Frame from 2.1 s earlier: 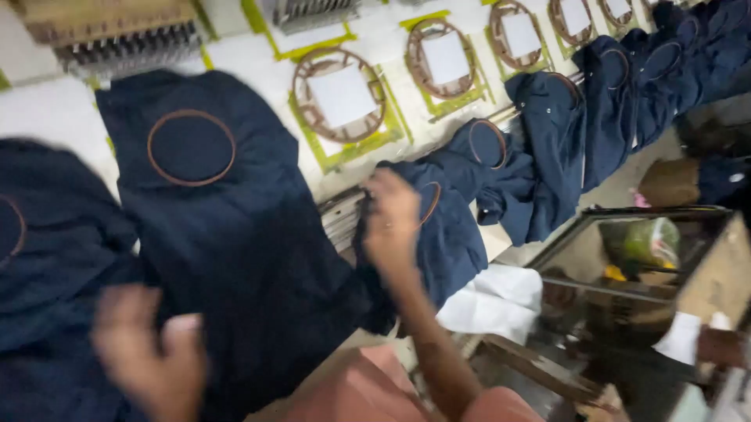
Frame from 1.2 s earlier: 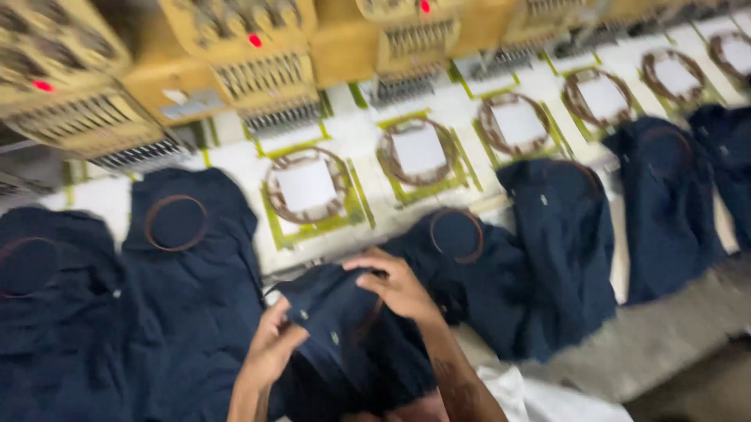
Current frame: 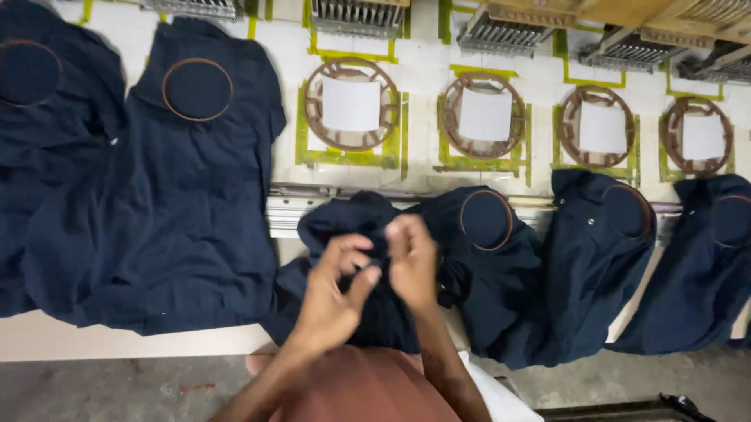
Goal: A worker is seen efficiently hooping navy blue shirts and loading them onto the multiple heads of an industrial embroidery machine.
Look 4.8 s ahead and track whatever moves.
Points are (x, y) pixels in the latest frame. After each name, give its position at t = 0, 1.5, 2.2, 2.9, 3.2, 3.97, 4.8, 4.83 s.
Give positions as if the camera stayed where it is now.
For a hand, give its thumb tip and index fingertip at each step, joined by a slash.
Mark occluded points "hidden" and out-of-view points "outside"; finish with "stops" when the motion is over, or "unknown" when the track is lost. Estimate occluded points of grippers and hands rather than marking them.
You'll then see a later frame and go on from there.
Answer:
navy shirt with embroidery hoop: (354, 267) (353, 291) (407, 277) (365, 313) (334, 321) (344, 421) (346, 227) (345, 222)
left hand: (371, 269)/(366, 243) (348, 308)/(332, 259) (369, 279)/(344, 230) (336, 338)/(324, 345) (311, 344)/(329, 331) outside/(310, 376) (313, 194)/(322, 176) (308, 186)/(321, 169)
right hand: (396, 226)/(390, 230) (317, 291)/(313, 292) (457, 271)/(467, 234) (415, 317)/(409, 292) (387, 330)/(382, 316) (364, 389)/(459, 273) (393, 186)/(388, 171) (395, 178)/(390, 165)

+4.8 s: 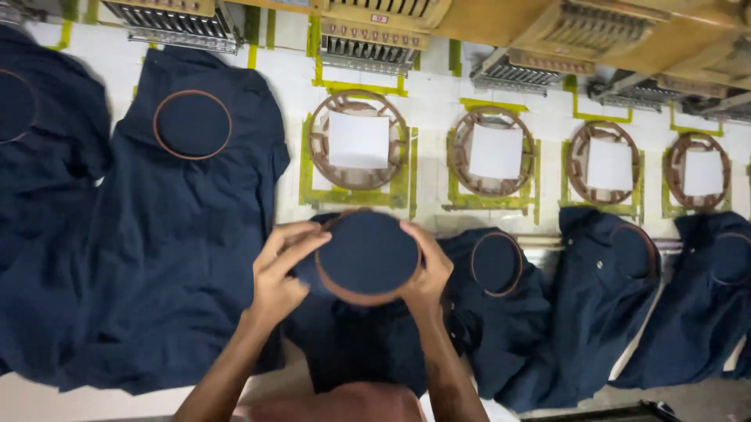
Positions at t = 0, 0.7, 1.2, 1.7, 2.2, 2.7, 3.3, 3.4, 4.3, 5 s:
navy shirt with embroidery hoop: (361, 302) (348, 245) (348, 230) (350, 237) (349, 254) (364, 236) (342, 286) (341, 293) (349, 291) (348, 256)
left hand: (315, 250)/(331, 237) (309, 182)/(331, 162) (327, 136)/(330, 121) (323, 147)/(332, 133) (344, 178)/(327, 124) (372, 340)/(365, 321) (177, 358)/(179, 361) (168, 351)/(172, 342) (198, 392)/(210, 368) (362, 174)/(347, 147)
right hand: (410, 239)/(404, 224) (402, 201)/(390, 177) (385, 162)/(395, 126) (382, 163)/(387, 132) (356, 183)/(392, 140) (465, 170)/(462, 159) (453, 313)/(456, 295) (467, 305)/(468, 300) (540, 336)/(530, 311) (372, 109)/(389, 85)

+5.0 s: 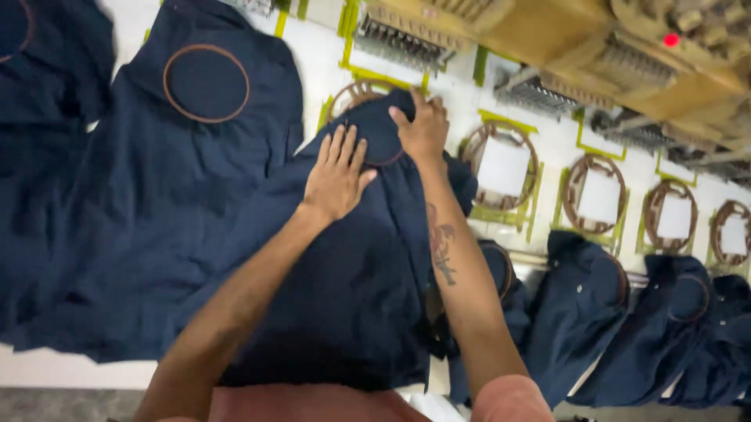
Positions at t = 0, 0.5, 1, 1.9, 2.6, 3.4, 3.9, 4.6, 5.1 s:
navy shirt with embroidery hoop: (346, 252) (348, 244) (350, 246) (355, 234) (359, 231) (367, 229) (349, 231) (352, 222) (357, 233)
left hand: (376, 173)/(364, 143) (367, 144)/(344, 109) (357, 117)/(340, 78) (375, 97)/(371, 69) (392, 83)/(374, 74) (395, 75)/(373, 72) (422, 160)/(416, 124) (386, 151)/(389, 155) (438, 142)/(434, 117)
right hand: (392, 109)/(413, 88) (356, 74)/(363, 71) (346, 72)/(361, 77) (460, 120)/(465, 115) (409, 148)/(423, 159) (417, 94)/(425, 114) (413, 99)/(428, 112) (430, 141)/(448, 119) (454, 183)/(446, 186)

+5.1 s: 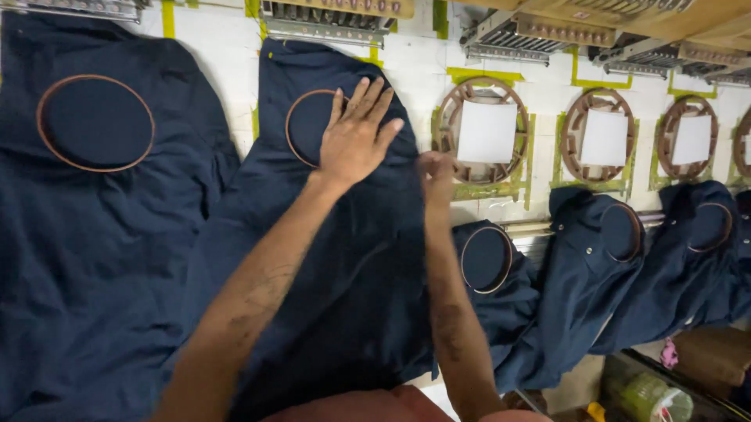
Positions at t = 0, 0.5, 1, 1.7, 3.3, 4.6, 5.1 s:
navy shirt with embroidery hoop: (334, 234) (290, 249) stops
navy shirt with embroidery hoop: (495, 299) (495, 299) (495, 299) (495, 299) outside hidden outside
navy shirt with embroidery hoop: (581, 275) (581, 275) (581, 275) (581, 275) (581, 275) (577, 285) (640, 279)
left hand: (400, 122)/(390, 90) (379, 212)/(385, 203) (329, 209)/(260, 127) (336, 265)/(318, 211) outside unknown
right hand: (432, 157)/(424, 161) (357, 125)/(374, 80) (341, 174)/(386, 117) (459, 219)/(478, 191) outside (592, 280)/(594, 261) outside

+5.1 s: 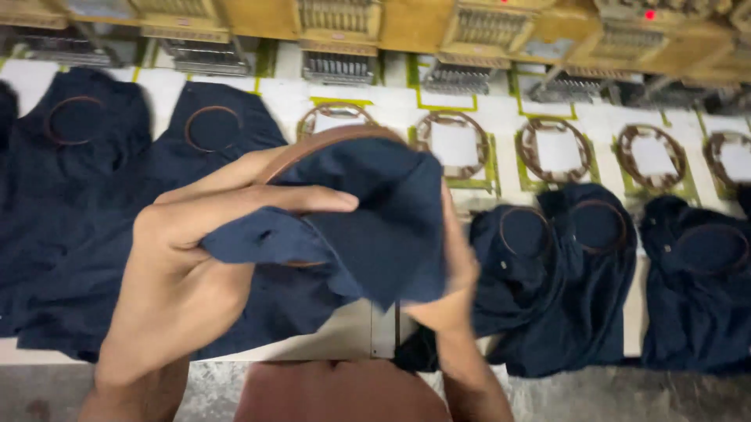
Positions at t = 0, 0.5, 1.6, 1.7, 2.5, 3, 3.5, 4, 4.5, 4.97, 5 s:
navy shirt with embroidery hoop: (352, 234) (356, 284) (320, 209) (321, 206) (320, 205) (324, 213) (327, 204) (326, 191) (331, 206) (323, 198) (321, 193)
left hand: (299, 216)/(354, 210) (306, 309)/(329, 295) (295, 160)/(301, 143) (295, 155)/(301, 138) (312, 152)/(305, 129) (314, 161)/(307, 146) (298, 159)/(304, 134) (310, 130)/(307, 124) (309, 147)/(316, 132) (318, 157)/(301, 119) (314, 159)/(297, 121)
right hand: (422, 295)/(472, 193) (421, 271)/(427, 213) (365, 173)/(358, 156) (361, 168)/(357, 153) (364, 158)/(360, 146) (362, 170)/(355, 152) (359, 149)/(367, 148) (357, 139)/(365, 130) (356, 150)/(362, 132) (343, 148)/(368, 121) (337, 157)/(360, 127)

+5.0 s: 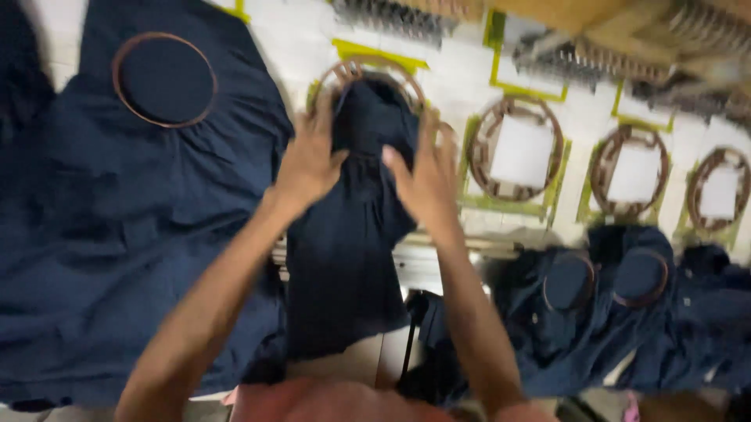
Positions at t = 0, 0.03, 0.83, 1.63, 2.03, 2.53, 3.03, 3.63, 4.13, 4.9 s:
navy shirt with embroidery hoop: (350, 223) (350, 221) (362, 239) (368, 268) (383, 337) (379, 282) (366, 324) (357, 258) (356, 249) (348, 242)
left hand: (347, 152)/(327, 85) (343, 160)/(324, 96) (263, 321)/(274, 336) (324, 339)/(331, 333) outside (225, 312)/(224, 298) outside/(199, 415) (346, 135)/(318, 118) (318, 136)/(300, 118) (312, 108)/(314, 88)
right hand: (387, 150)/(431, 111) (379, 169)/(420, 124) (372, 332)/(390, 305) (427, 357)/(412, 341) (431, 408)/(442, 373) (520, 308)/(533, 305) outside/(522, 387) (389, 204)/(390, 177) (385, 107)/(396, 89) (337, 66)/(331, 51)

